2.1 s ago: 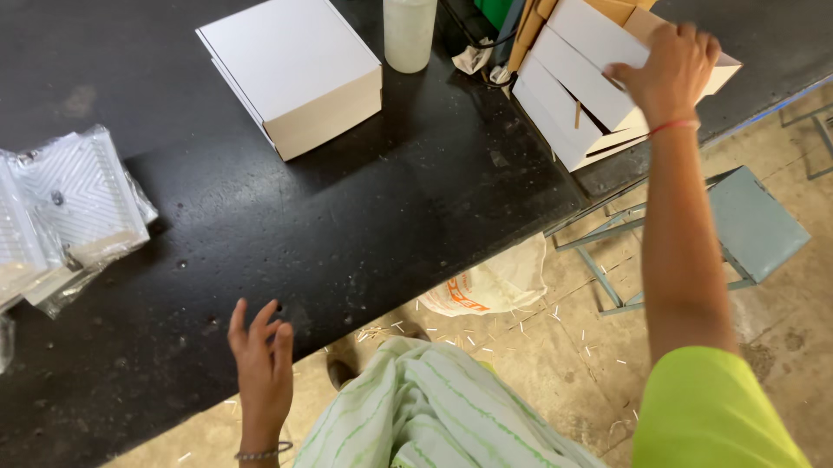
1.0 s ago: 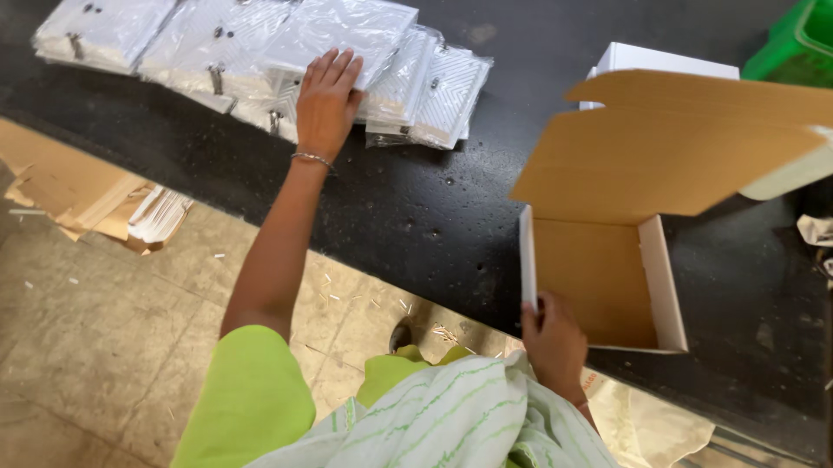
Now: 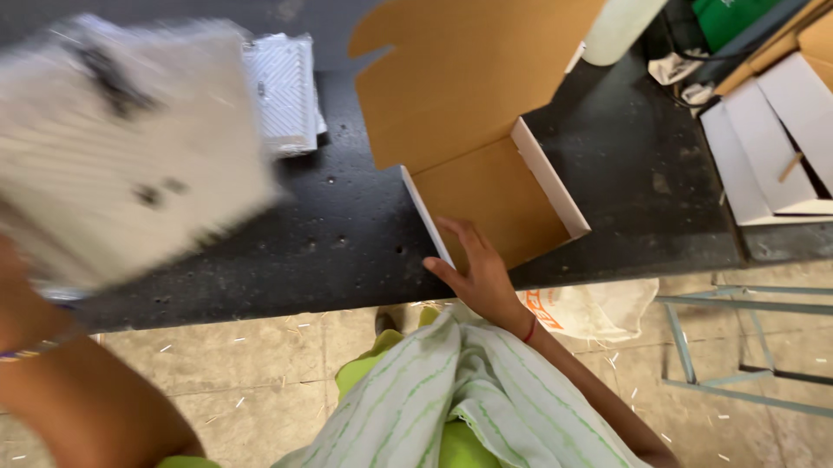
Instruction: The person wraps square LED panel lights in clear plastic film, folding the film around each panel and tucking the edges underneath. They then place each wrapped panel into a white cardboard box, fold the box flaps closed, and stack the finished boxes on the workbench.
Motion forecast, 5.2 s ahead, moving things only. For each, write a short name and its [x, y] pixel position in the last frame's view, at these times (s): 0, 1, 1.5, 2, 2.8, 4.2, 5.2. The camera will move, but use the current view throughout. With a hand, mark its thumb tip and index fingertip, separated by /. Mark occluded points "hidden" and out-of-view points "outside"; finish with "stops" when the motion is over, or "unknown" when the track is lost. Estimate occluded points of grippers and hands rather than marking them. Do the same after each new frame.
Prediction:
white cardboard box: [492, 189] [476, 185] [478, 188] [486, 204] [479, 204] [484, 121] [485, 126]
plastic-wrapped square LED panel: [137, 156] [475, 199] [477, 208] [477, 208] hidden hidden hidden
left hand: [60, 130]/[44, 108] [421, 220]/[399, 180] [388, 78]/[365, 55] [420, 191]/[414, 150] [438, 289]/[428, 233] [401, 31]/[393, 38] [412, 105]/[406, 93]
right hand: [431, 263]/[443, 221] [521, 180]/[525, 168] [569, 63]/[594, 48] [582, 166]/[569, 129] [544, 265]/[543, 210] [591, 59]/[589, 35] [581, 105]/[592, 78]

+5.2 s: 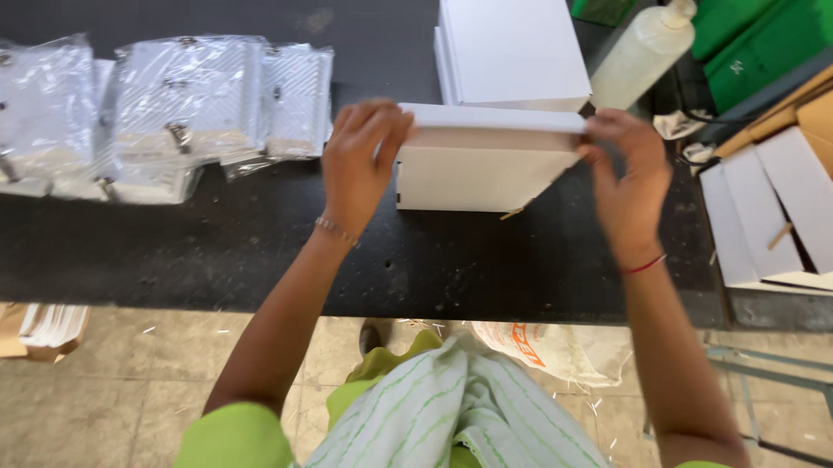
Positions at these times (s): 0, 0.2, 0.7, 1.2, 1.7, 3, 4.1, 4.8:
white cardboard box: [482, 156] [482, 156] [484, 162] [480, 163] [471, 161] [482, 178] [522, 28] [525, 62]
white cardboard box: [804, 189] [804, 189] [804, 189] [804, 189] [804, 189] [804, 189] [804, 189] outside
left hand: [414, 127]/[409, 116] [418, 125]/[405, 126] [479, 108]/[465, 90] [488, 103]/[467, 98] [494, 102]/[473, 101] [501, 169]/[469, 150] [321, 278]/[305, 247] [362, 287]/[349, 258]
right hand: [576, 148]/[588, 124] [570, 156]/[579, 143] [514, 214]/[518, 220] [529, 220]/[536, 222] [540, 238]/[545, 248] [500, 296]/[493, 283] [577, 42]/[561, 48] [725, 204]/[790, 186]

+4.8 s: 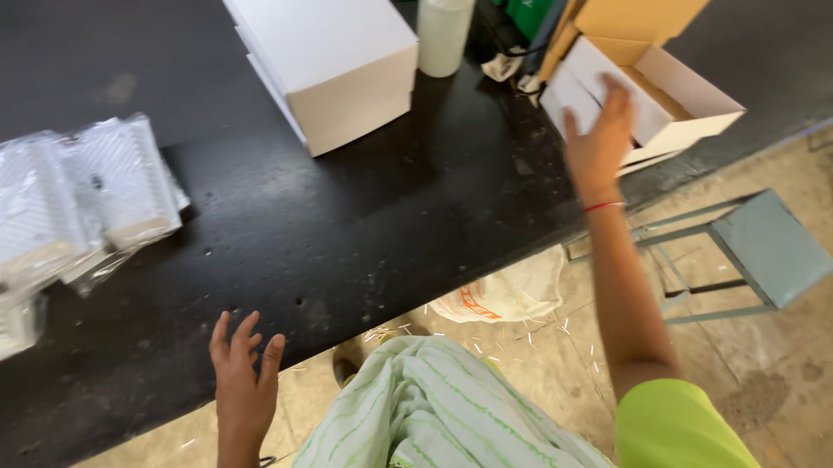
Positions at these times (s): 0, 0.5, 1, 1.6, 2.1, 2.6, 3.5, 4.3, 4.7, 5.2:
white cardboard box: [657, 91] [760, 74] [632, 174] [383, 234] [314, 274] [298, 250] [318, 236] [318, 236] [326, 234] [324, 245]
plastic-wrapped square LED panel: [33, 208] [33, 208] [33, 208] [33, 208] [33, 208] [36, 209] [145, 229] [338, 242] stops
left hand: [282, 333]/[258, 312] [377, 313]/[364, 288] [573, 274]/[577, 266] [415, 279]/[397, 235] [423, 337]/[432, 326] [12, 243]/outside outside [191, 179]/[137, 160] [206, 131]/[173, 128] [259, 235]/[229, 189]
right hand: [563, 116]/[597, 83] [697, 141]/[728, 138] [629, 265]/[646, 268] [489, 303]/[493, 276] [409, 328]/[420, 310] [295, 315]/[312, 284] [188, 219]/[204, 204] [395, 224]/[407, 208] [390, 100]/[406, 85] [413, 175]/[396, 145]

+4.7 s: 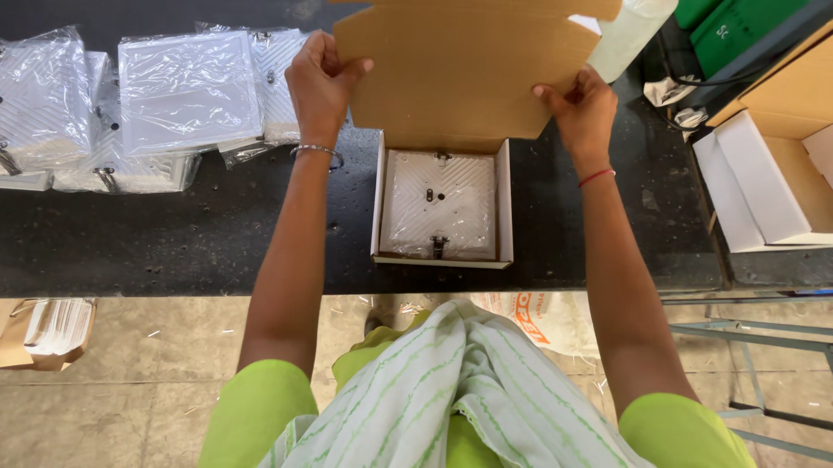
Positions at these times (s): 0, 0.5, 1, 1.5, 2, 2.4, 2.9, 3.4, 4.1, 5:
white cardboard box: [442, 189] [446, 195] [445, 200] [451, 193] [448, 123] [450, 117] [448, 117] [448, 114] [458, 134] outside
left hand: [371, 62]/[347, 51] [381, 169]/[376, 118] [384, 281]/[385, 224] [378, 234]/[354, 170] [374, 93]/[360, 75] [374, 38]/[373, 39] [376, 42]/[373, 47] [377, 65]/[374, 53] [430, 148]/[414, 84] [485, 180]/[461, 102]
right hand: [541, 87]/[563, 77] [539, 165]/[534, 131] [501, 284]/[504, 219] [533, 241]/[545, 178] [558, 106]/[562, 80] [556, 70]/[557, 55] [553, 85]/[556, 65] [546, 103]/[556, 75] [588, 132]/[565, 120] outside

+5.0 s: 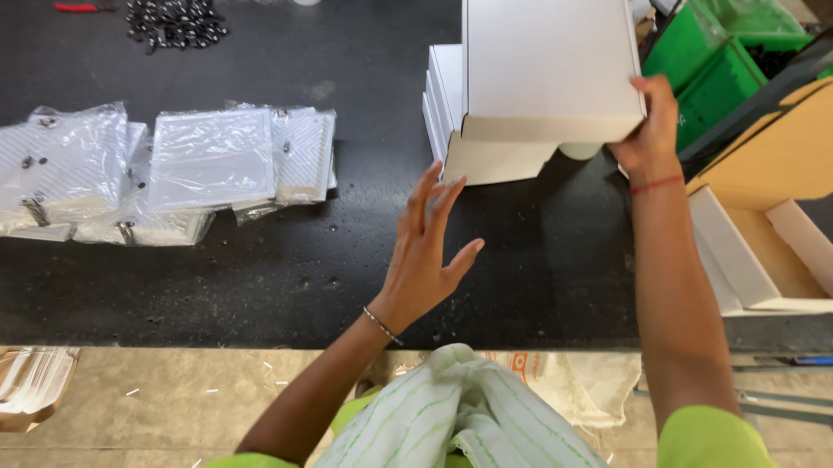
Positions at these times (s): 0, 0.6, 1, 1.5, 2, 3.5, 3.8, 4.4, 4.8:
white cardboard box: [549, 68] [510, 65] [512, 92] stops
white cardboard box: [768, 247] [768, 247] [768, 247] outside [561, 294] [469, 263] [454, 253] [455, 251] [463, 271]
plastic-wrapped square LED panel: [212, 159] [212, 159] [212, 159] [212, 159] [215, 156] [466, 268] [454, 266] [454, 266] hidden
left hand: [480, 243]/[458, 176] [468, 133]/[438, 99] [433, 158]/[401, 127] [352, 203]/[329, 179] [269, 212]/[249, 172] [442, 257]/[424, 227] [411, 218]/[405, 211] [413, 162]/[398, 135] [385, 256]/[396, 254]
right hand: [639, 79]/[608, 70] [581, 84]/[569, 88] [639, 148]/[658, 137] [757, 287]/[784, 291] [522, 334]/[535, 316] [565, 266]/[563, 259] [557, 191]/[572, 177] [538, 181]/[548, 162] [544, 265]/[529, 250]

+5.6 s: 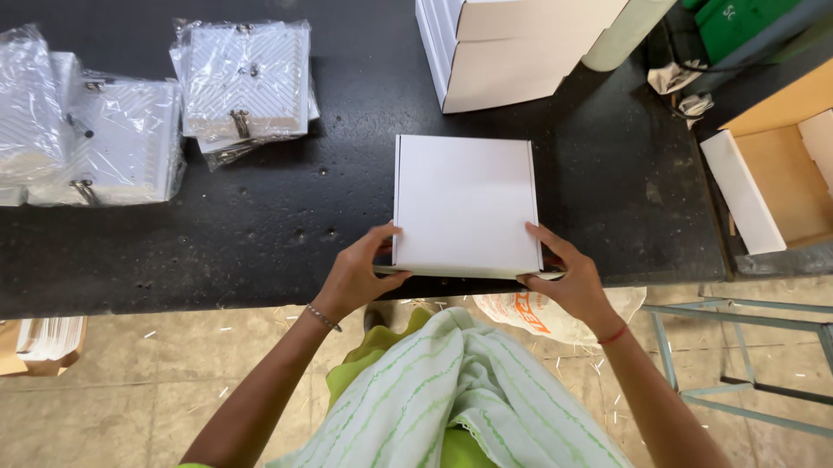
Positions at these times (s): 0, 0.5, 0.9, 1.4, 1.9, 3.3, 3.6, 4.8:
white cardboard box: [466, 205] [460, 115] [457, 113] [459, 107] [457, 109] [462, 116] [479, 189] outside
left hand: [410, 275]/[398, 226] [393, 87]/[361, 54] [364, 52]/[361, 56] [376, 18]/[368, 29] [383, 79]/[370, 80] [465, 61]/[447, 41] [463, 199]/[447, 131] [323, 253]/[314, 222]
right hand: [523, 278]/[531, 221] [548, 97]/[577, 56] [583, 72]/[575, 63] [566, 57]/[573, 35] [552, 98]/[560, 97] [372, 219]/[360, 214] [496, 225]/[465, 208] outside

